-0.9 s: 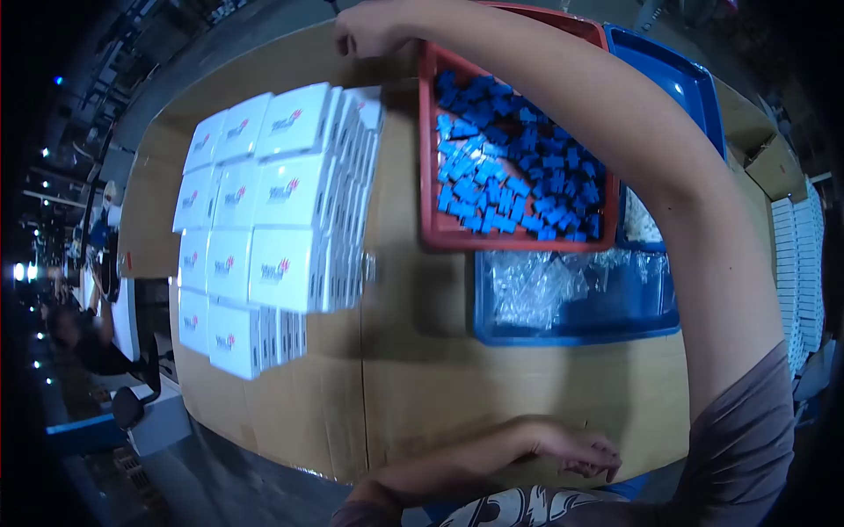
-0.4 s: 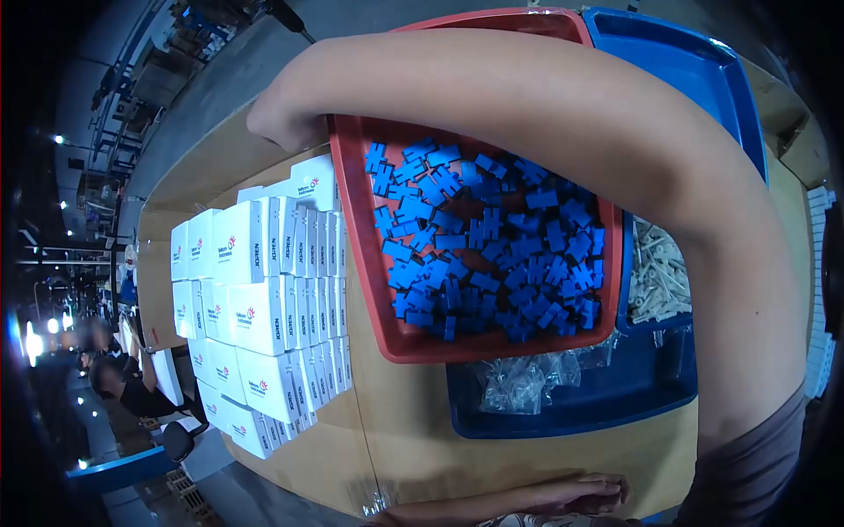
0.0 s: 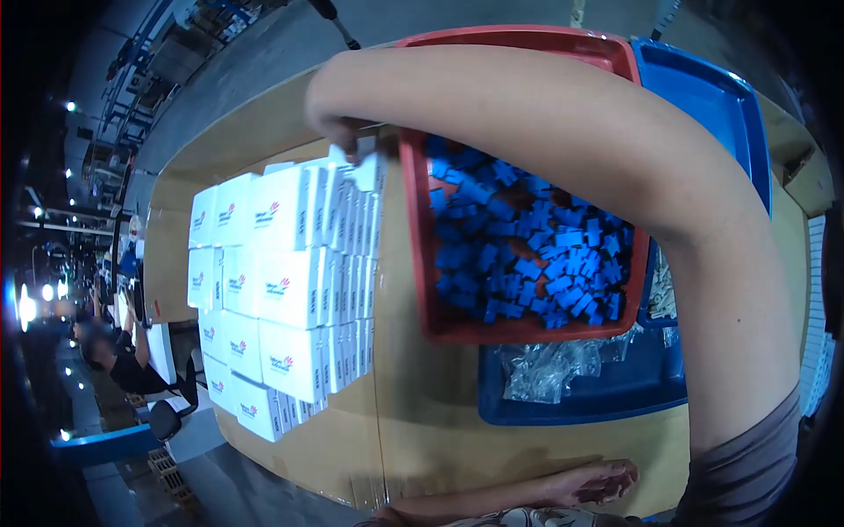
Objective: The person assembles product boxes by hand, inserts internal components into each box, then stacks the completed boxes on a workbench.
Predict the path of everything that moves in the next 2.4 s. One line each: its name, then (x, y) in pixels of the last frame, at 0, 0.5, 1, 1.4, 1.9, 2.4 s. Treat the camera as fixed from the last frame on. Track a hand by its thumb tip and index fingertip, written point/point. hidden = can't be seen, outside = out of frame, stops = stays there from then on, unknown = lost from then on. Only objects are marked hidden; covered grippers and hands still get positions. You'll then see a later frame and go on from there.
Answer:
small white product box with red logo: (355, 165) (327, 149) (443, 328) (612, 524) outside outside
left hand: (623, 468)/(630, 482) (619, 459)/(635, 473) (621, 469)/(637, 482) (617, 478)/(644, 483) outside/(630, 525) outside/(619, 524)
right hand: (361, 161)/(360, 126) (345, 166)/(354, 141) (476, 425)/(531, 336) outside/(655, 525) outside outside

